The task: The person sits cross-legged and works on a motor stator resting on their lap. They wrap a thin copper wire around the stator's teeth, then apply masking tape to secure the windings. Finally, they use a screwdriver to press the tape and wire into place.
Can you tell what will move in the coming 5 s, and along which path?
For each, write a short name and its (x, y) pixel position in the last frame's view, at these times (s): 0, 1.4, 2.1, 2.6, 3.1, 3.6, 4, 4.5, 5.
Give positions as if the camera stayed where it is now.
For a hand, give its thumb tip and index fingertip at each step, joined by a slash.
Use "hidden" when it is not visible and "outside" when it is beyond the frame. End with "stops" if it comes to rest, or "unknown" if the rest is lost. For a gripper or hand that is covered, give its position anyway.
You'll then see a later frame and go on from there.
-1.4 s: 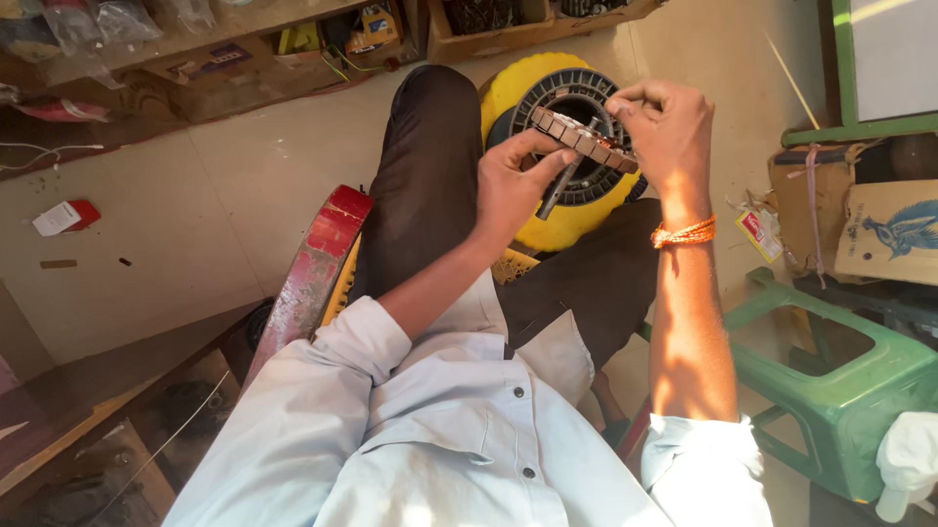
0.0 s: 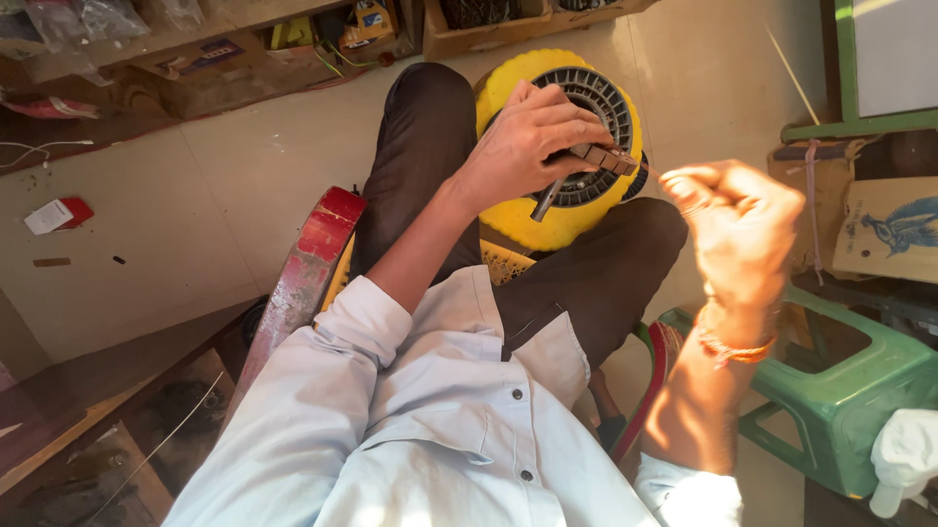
round metal motor stator with shaft: (583, 149) (591, 138) (595, 127) (598, 126) (589, 140) (588, 150) (594, 146) (599, 142) (594, 131)
thin copper wire: (655, 176) (567, 220) (616, 99) (636, 116) (649, 123) (629, 198) (601, 195) (591, 200) (605, 211)
left hand: (588, 174)/(606, 141) (568, 219)/(587, 200) (579, 156)/(576, 151) (591, 145)/(581, 147) (587, 157)/(596, 130) (587, 166)/(601, 135) (595, 168)/(612, 132) (601, 168)/(620, 133) (580, 191)/(578, 176)
right hand: (672, 183)/(679, 176) (579, 236)/(573, 224) (629, 91)/(634, 83) (646, 106)/(648, 102) (662, 114)/(668, 113) (655, 201)/(652, 190) (609, 205)/(608, 197) (602, 211)/(594, 199) (617, 221)/(616, 212)

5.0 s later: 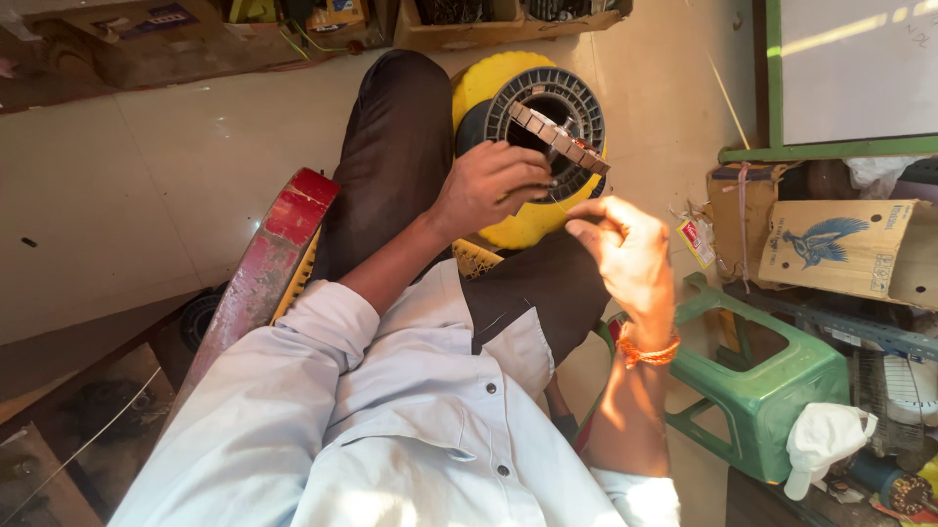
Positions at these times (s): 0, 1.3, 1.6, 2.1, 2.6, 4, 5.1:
thin copper wire: (566, 215) (618, 146) (615, 175) (554, 198) (560, 202) (591, 186) (578, 148)
left hand: (543, 194)/(542, 179) (567, 166)/(578, 134) (561, 169)/(576, 133) (573, 173)/(588, 145) (547, 186)/(545, 178) (566, 173)/(580, 142) (544, 170)/(540, 160)
right hand: (577, 225)/(577, 216) (628, 148)/(629, 142) (636, 183)/(634, 175) (564, 207)/(560, 199) (571, 211)/(572, 203) (605, 186)/(605, 180) (592, 156)/(590, 152)

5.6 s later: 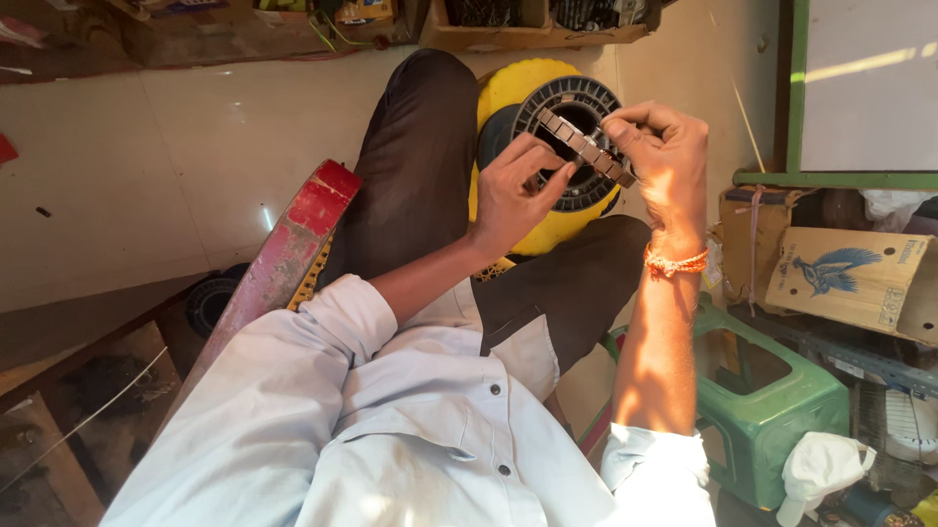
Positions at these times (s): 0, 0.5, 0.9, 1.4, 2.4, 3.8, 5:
round metal motor stator with shaft: (585, 146) (580, 147) (578, 156) (578, 161) (580, 142) (550, 203) (556, 198)
thin copper wire: (601, 129) (609, 135) (648, 164) (571, 198) (608, 117) (580, 201) (561, 258)
left hand: (570, 167)/(562, 169) (571, 163)/(554, 164) (572, 174)/(595, 141) (575, 174)/(597, 148) (561, 166)/(554, 166) (522, 222)/(563, 186) (529, 214)/(560, 171)
right hand: (610, 124)/(609, 122) (613, 127)/(617, 125) (661, 170)/(661, 162) (578, 212)/(579, 200) (619, 110)/(622, 105) (594, 197)/(594, 194) (569, 280)/(575, 271)

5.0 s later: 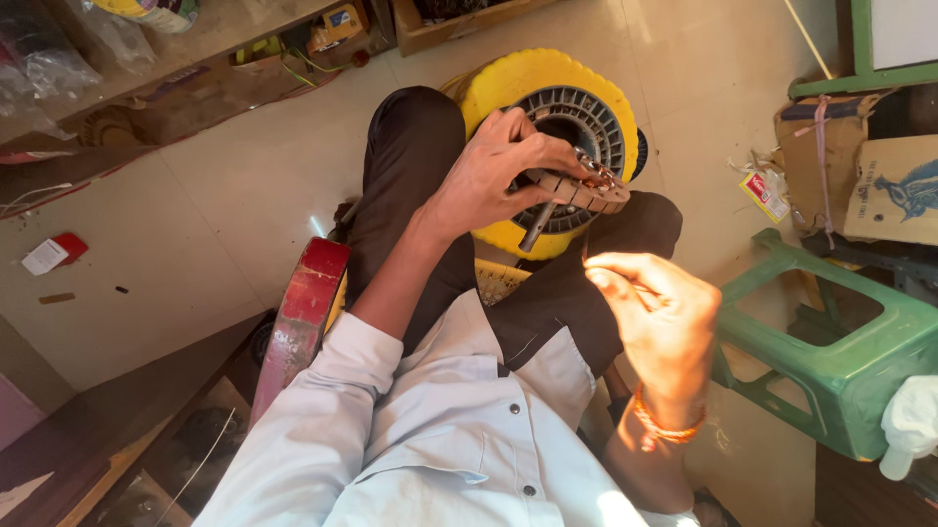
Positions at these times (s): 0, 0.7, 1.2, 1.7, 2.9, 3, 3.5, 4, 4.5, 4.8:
round metal motor stator with shaft: (572, 181) (578, 141) (580, 126) (583, 131) (571, 146) (572, 147) (582, 147) (582, 136) (576, 122) (585, 122)
thin copper wire: (585, 249) (544, 223) (607, 113) (618, 93) (633, 189) (625, 199) (570, 223) (559, 218) (594, 117) (613, 93)
left hand: (547, 202)/(570, 153) (552, 214)/(570, 202) (555, 151)/(555, 150) (570, 165)/(564, 158) (566, 167)/(590, 136) (570, 164)/(593, 135) (578, 174)/(602, 142) (554, 206)/(589, 197) (563, 160)/(564, 152) (568, 147)/(563, 142)
right hand: (597, 271)/(602, 260) (548, 233)/(547, 222) (622, 108)/(622, 101) (631, 88)/(633, 85) (661, 206)/(659, 191) (644, 215)/(642, 201) (594, 241)/(583, 226) (575, 237)/(561, 219) (610, 115)/(609, 107) (625, 86)/(626, 82)

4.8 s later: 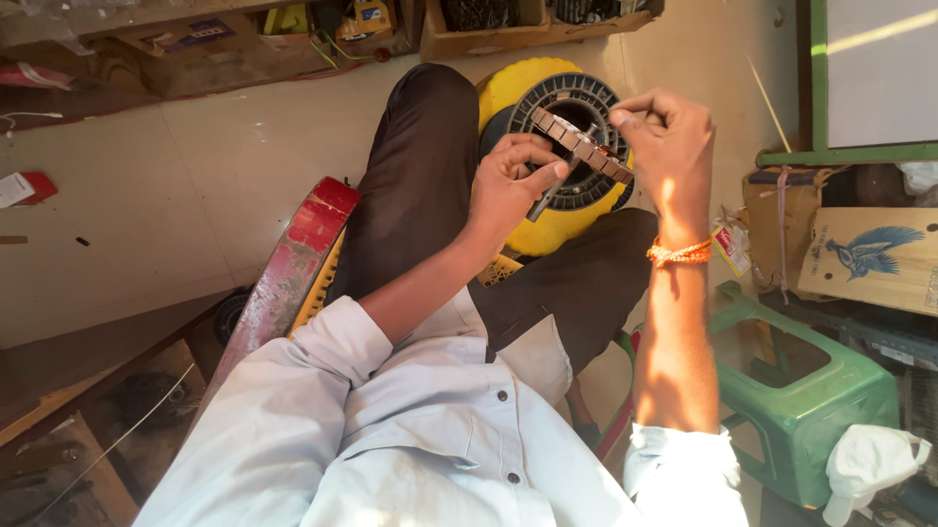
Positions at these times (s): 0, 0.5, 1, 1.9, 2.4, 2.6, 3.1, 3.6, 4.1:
round metal motor stator with shaft: (582, 145) (579, 154) (570, 161) (581, 146) (582, 140) (584, 143) (583, 151) (589, 154) (590, 144)
thin copper wire: (610, 123) (641, 147) (614, 207) (570, 215) (598, 132) (609, 129) (637, 149) (595, 195) (571, 218)
left hand: (564, 167)/(559, 163) (581, 192)/(594, 149) (569, 180)/(591, 150) (562, 210)/(563, 198) (568, 168)/(565, 167) (575, 158)/(567, 157) (568, 160)/(600, 130) (582, 164)/(613, 136) (566, 206)/(570, 195)
right hand: (621, 118)/(622, 115) (653, 145)/(653, 142) (638, 205)/(634, 195) (585, 227)/(583, 218) (608, 122)/(610, 118) (619, 121)/(624, 118) (654, 149)/(657, 146) (611, 207)/(603, 192) (581, 232)/(585, 221)

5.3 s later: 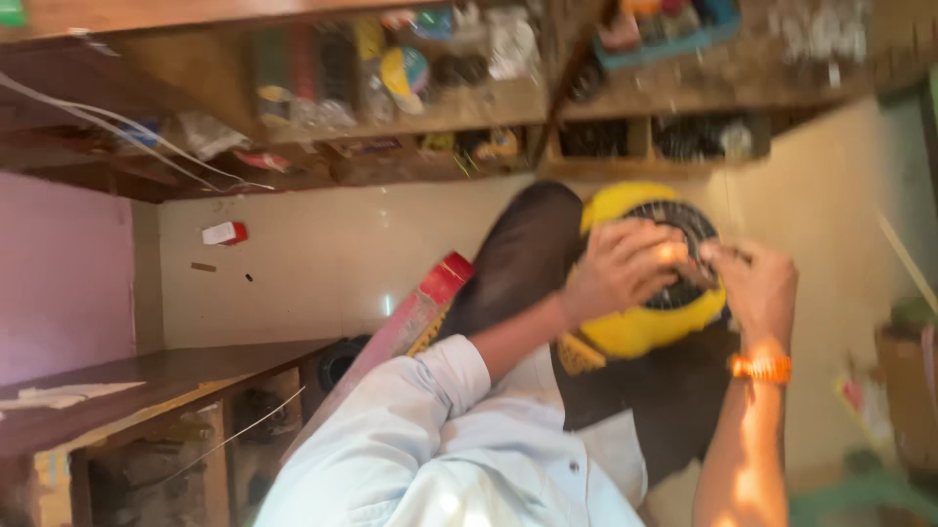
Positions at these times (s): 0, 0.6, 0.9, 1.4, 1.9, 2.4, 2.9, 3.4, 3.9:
round metal motor stator with shaft: (677, 263) (661, 275) (678, 277) (691, 268) (710, 264) (714, 258) (701, 262) (692, 279) (702, 280)
thin copper wire: (702, 253) (689, 286) (669, 314) (683, 355) (750, 241) (761, 268) (786, 272) (762, 330) (729, 337)
left hand: (669, 279)/(677, 250) (650, 291)/(676, 264) (670, 297)/(701, 268) (667, 336)/(677, 309) (692, 277)/(691, 277) (711, 276)/(689, 265) (700, 278)/(698, 237) (692, 295)/(720, 274) (707, 306)/(728, 283)
right hand: (708, 247)/(715, 244) (703, 293)/(704, 289) (678, 327)/(682, 320) (695, 357)/(699, 354) (760, 232)/(774, 229) (765, 259)/(774, 261) (792, 267)/(801, 271) (784, 339)/(789, 333) (737, 350)/(744, 341)

